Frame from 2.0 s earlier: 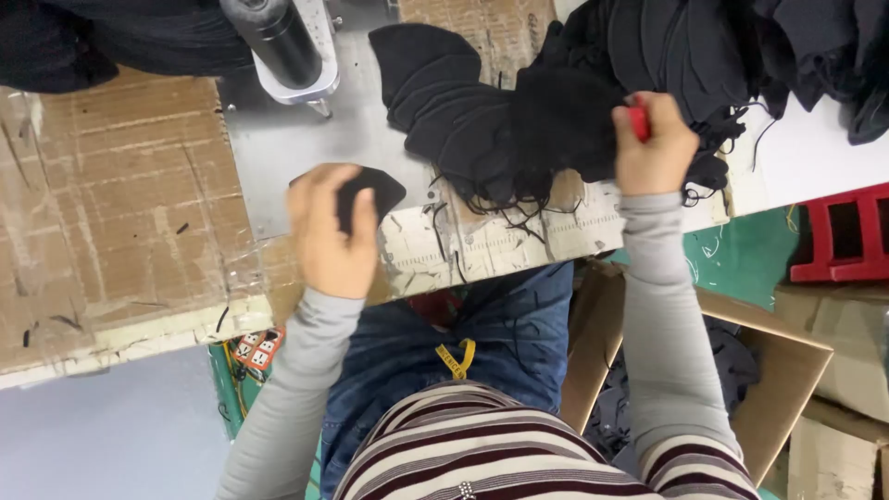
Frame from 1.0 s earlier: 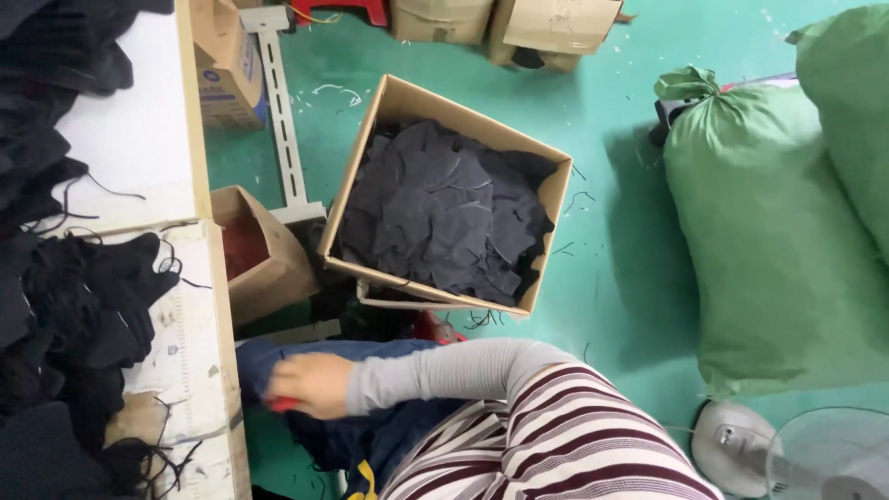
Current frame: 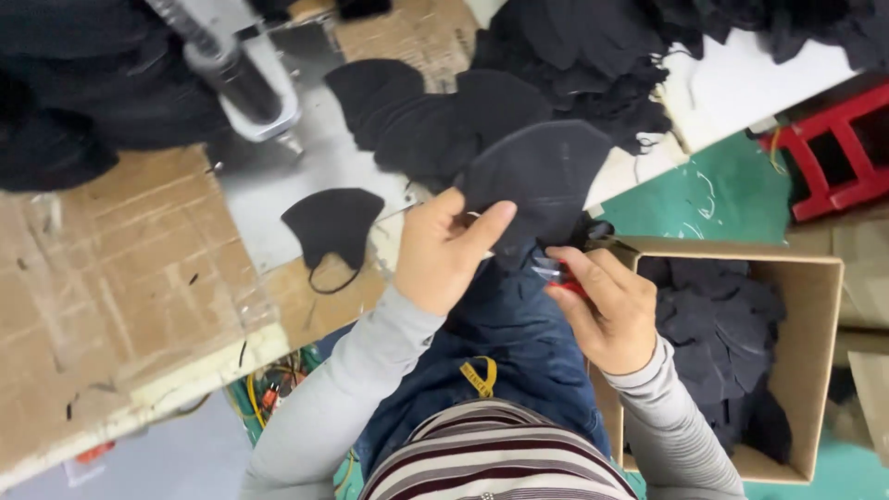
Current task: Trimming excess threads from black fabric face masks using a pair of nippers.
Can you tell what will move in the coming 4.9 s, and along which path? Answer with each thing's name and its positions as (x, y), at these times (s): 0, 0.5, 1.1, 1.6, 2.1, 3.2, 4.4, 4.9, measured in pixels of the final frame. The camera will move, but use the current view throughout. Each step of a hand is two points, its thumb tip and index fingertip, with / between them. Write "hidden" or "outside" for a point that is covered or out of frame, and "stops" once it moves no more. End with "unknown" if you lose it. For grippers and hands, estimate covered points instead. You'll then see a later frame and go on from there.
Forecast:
red-handled thread nippers: (561, 279) (518, 307) (558, 292) (527, 293) (563, 193) (547, 119) (621, 217) (528, 156)
black fabric face mask: (535, 181) (490, 225) (453, 227) (445, 225) (320, 264) (288, 288) stops
black fabric face mask: (500, 103) (500, 103) (500, 103) (500, 103) (500, 103) (459, 176) hidden hidden
black fabric face mask: hidden hidden hidden hidden hidden hidden (429, 168) (457, 185)
left hand: (510, 213)/(507, 209) (471, 256)/(473, 244) (430, 247)/(424, 202) (419, 241)/(416, 202) (312, 281)/(306, 284) (438, 198)/(437, 194) (396, 201)/(372, 184) (422, 196)/(410, 178)
right hand: (554, 291)/(555, 253) (508, 313)/(507, 278) (553, 295)/(547, 261) (522, 304)/(516, 266) (535, 202)/(541, 187) (524, 142)/(524, 140) (599, 209)/(599, 202) (496, 169)/(504, 166)

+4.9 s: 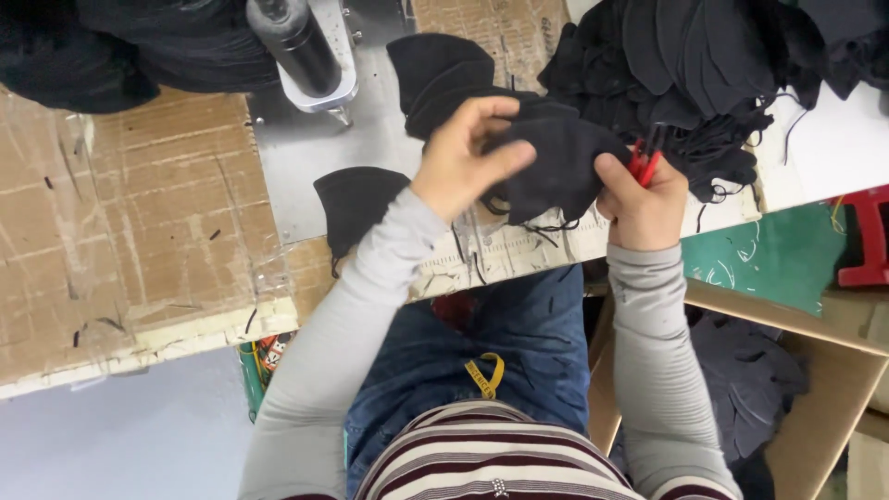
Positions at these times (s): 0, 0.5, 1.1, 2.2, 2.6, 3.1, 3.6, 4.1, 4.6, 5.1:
red-handled thread nippers: (645, 160) (748, 394) (564, 121) (682, 118) (707, 122) (715, 164) (721, 209) (601, 275) (548, 263) (595, 257)
black fabric face mask: (558, 164) (728, 346) hidden hidden hidden hidden hidden hidden hidden hidden
black fabric face mask: hidden (517, 135) (517, 135) (569, 152) (585, 143) (548, 145) (538, 161) (567, 189) (558, 188) (531, 193)
left hand: (530, 159)/(524, 137) (524, 345)/(527, 343) (487, 332)/(490, 307) (528, 207)/(529, 191) (507, 217)/(516, 193) (532, 194)/(546, 184) (514, 206)/(529, 209) (528, 223)/(527, 235) (528, 228)/(519, 249) (500, 226)/(492, 245)
right hand: (605, 162)/(614, 162) (725, 371)/(733, 383) (561, 134)/(577, 98) (631, 126)/(637, 126) (654, 125)/(658, 123) (653, 161)/(636, 163) (755, 203)/(702, 190) (594, 276)/(597, 240) (539, 273)/(548, 241) (577, 261)/(573, 251)

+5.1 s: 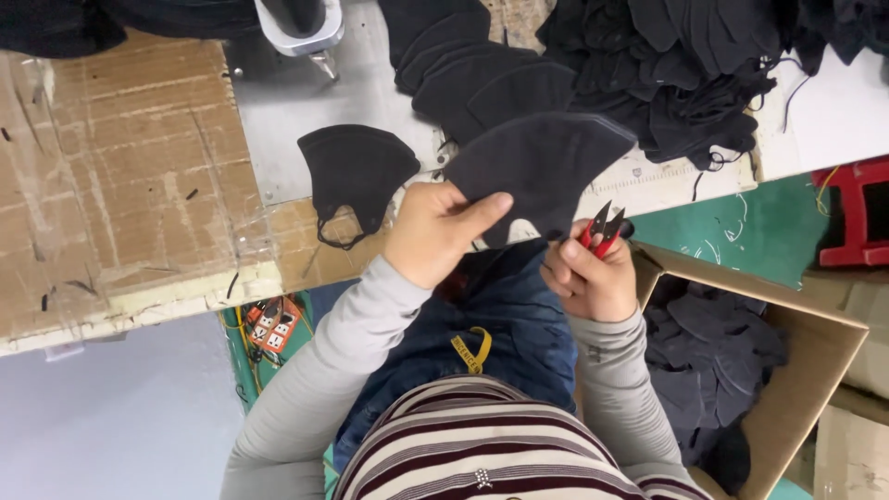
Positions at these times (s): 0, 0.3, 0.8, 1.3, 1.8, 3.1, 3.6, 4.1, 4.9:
red-handled thread nippers: (600, 236) (556, 245) (585, 85) (664, 77) (673, 90) (555, 280) (575, 241) (623, 246) (570, 63)
black fabric face mask: (539, 167) (497, 173) (382, 168) (367, 165) (367, 165) (367, 165) (367, 165) (367, 165) hidden
black fabric face mask: (521, 90) (521, 90) (538, 108) (568, 120) (574, 138) (496, 156) (515, 168) (499, 229) (358, 161)
left hand: (507, 201)/(495, 221) (457, 199)/(459, 201) (364, 189)/(291, 133) (517, 140)/(498, 99) (534, 181)/(509, 197) (519, 206)/(510, 208) (490, 188)/(499, 159) (450, 240)/(444, 226) (410, 158)/(404, 133)
right hand: (581, 240)/(578, 230) (532, 258)/(524, 249) (572, 100)/(595, 53) (619, 101)/(631, 95) (623, 106)/(634, 103) (560, 283)/(558, 248) (571, 257)/(580, 218) (593, 256)/(601, 231) (548, 59)/(563, 42)

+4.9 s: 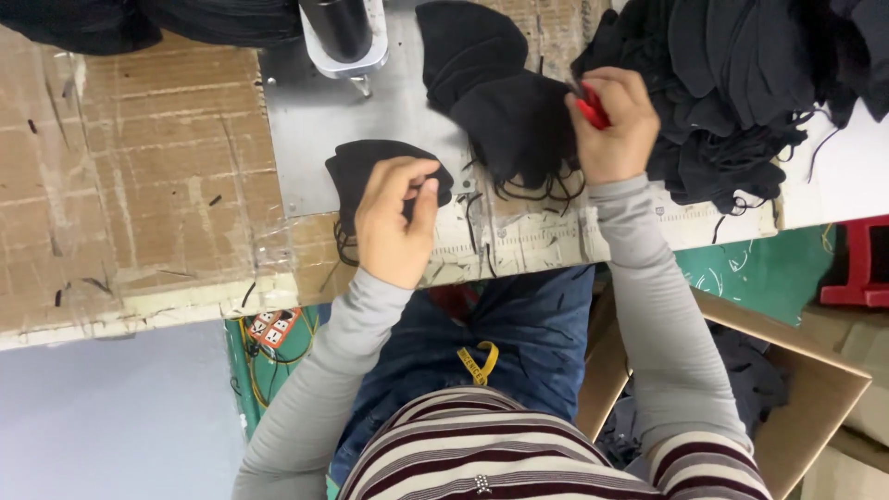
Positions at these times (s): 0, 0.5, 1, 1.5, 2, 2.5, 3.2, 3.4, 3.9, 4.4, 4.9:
red-handled thread nippers: (590, 106) (657, 155) (647, 219) (565, 268) (545, 293) (586, 271) (590, 101) (634, 104) (678, 126) (594, 205) (565, 270)
black fabric face mask: (520, 125) (559, 126) (542, 166) (544, 175) (550, 194) (514, 183) (393, 184) stops
black fabric face mask: hidden hidden hidden (548, 109) (548, 109) (548, 109) (548, 123) (568, 111) (592, 154) (566, 181) (542, 191)
left hand: (433, 186)/(430, 162) (532, 167)/(534, 149) (511, 196)/(523, 193) (522, 213)/(526, 208) (523, 228)/(530, 216) (493, 212)/(506, 186) (373, 201)/(318, 156) (420, 187)/(404, 155) (525, 225)/(525, 213) (535, 222)/(533, 211) (517, 234)/(525, 229)
right hand: (569, 100)/(585, 85) (623, 146)/(610, 139) (633, 213)/(614, 204) (552, 280)/(557, 243) (546, 297)/(551, 266) (575, 283)/(583, 243) (584, 117)/(607, 71) (604, 118)/(625, 113) (644, 142)/(653, 139) (575, 211)/(576, 187) (557, 286)/(563, 246)

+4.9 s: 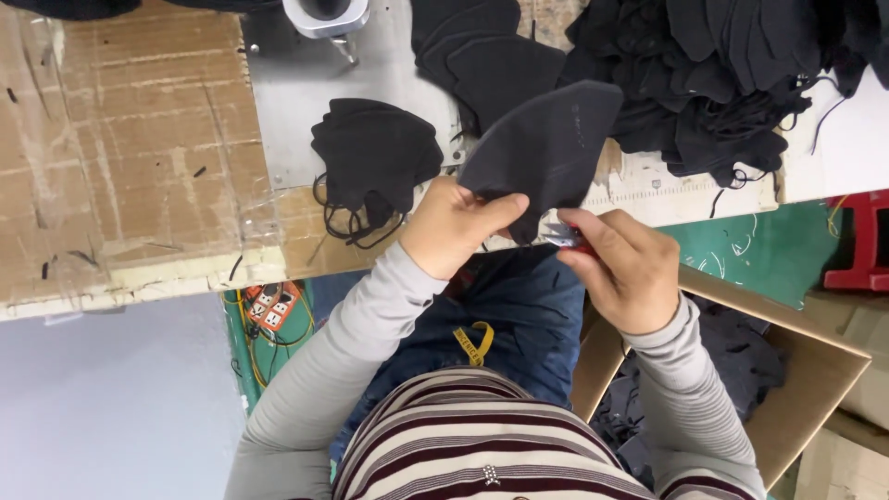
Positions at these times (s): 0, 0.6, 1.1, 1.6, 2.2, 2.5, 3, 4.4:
red-handled thread nippers: (568, 237) (563, 258) (562, 55) (570, 176) (600, 28) (578, 77) (562, 115) (480, 205)
black fabric face mask: (546, 153) (513, 207) (385, 153) (361, 144) hidden hidden hidden hidden
black fabric face mask: (500, 72) (500, 72) (513, 75) (471, 189) (385, 133) (308, 146) stops
black fabric face mask: hidden hidden hidden (483, 67) (509, 45) (499, 83) (462, 65) (438, 117)
left hand: (519, 200)/(528, 196) (475, 233)/(463, 229) (360, 173)/(303, 147) (465, 192)/(414, 106) (380, 125)/(338, 76) (529, 139)/(495, 47) (447, 87)/(419, 12) (449, 147)/(451, 124)
right hand: (559, 254)/(567, 212) (567, 267)/(571, 236) (550, 75)/(570, 42) (559, 166)/(563, 150) (564, 54)/(584, 38) (535, 83)/(554, 62) (518, 133)/(516, 129) (472, 218)/(475, 182)

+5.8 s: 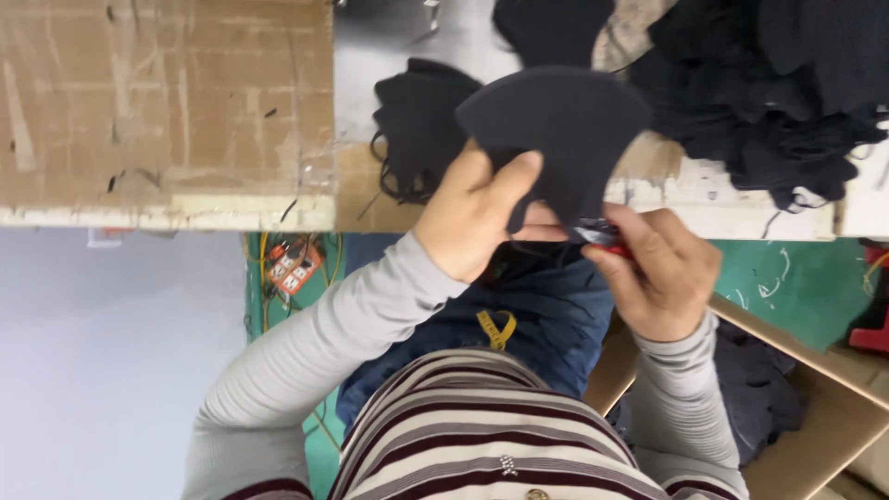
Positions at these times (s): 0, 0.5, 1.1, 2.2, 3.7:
red-handled thread nippers: (603, 239) (584, 229) (522, 230) (586, 148) (620, 116)
black fabric face mask: (424, 122) hidden hidden (550, 168) (572, 172)
black fabric face mask: (558, 136) (384, 101) (435, 101) (411, 70) (461, 126)
left hand: (526, 157)/(538, 131) (340, 133)/(356, 116) (395, 116)/(405, 89) (400, 106)/(397, 87) (444, 134)/(401, 69)
right hand: (585, 247)/(613, 204) (548, 239)/(562, 204) (499, 230)/(503, 222) (569, 158)/(584, 117) (591, 119)/(605, 90)

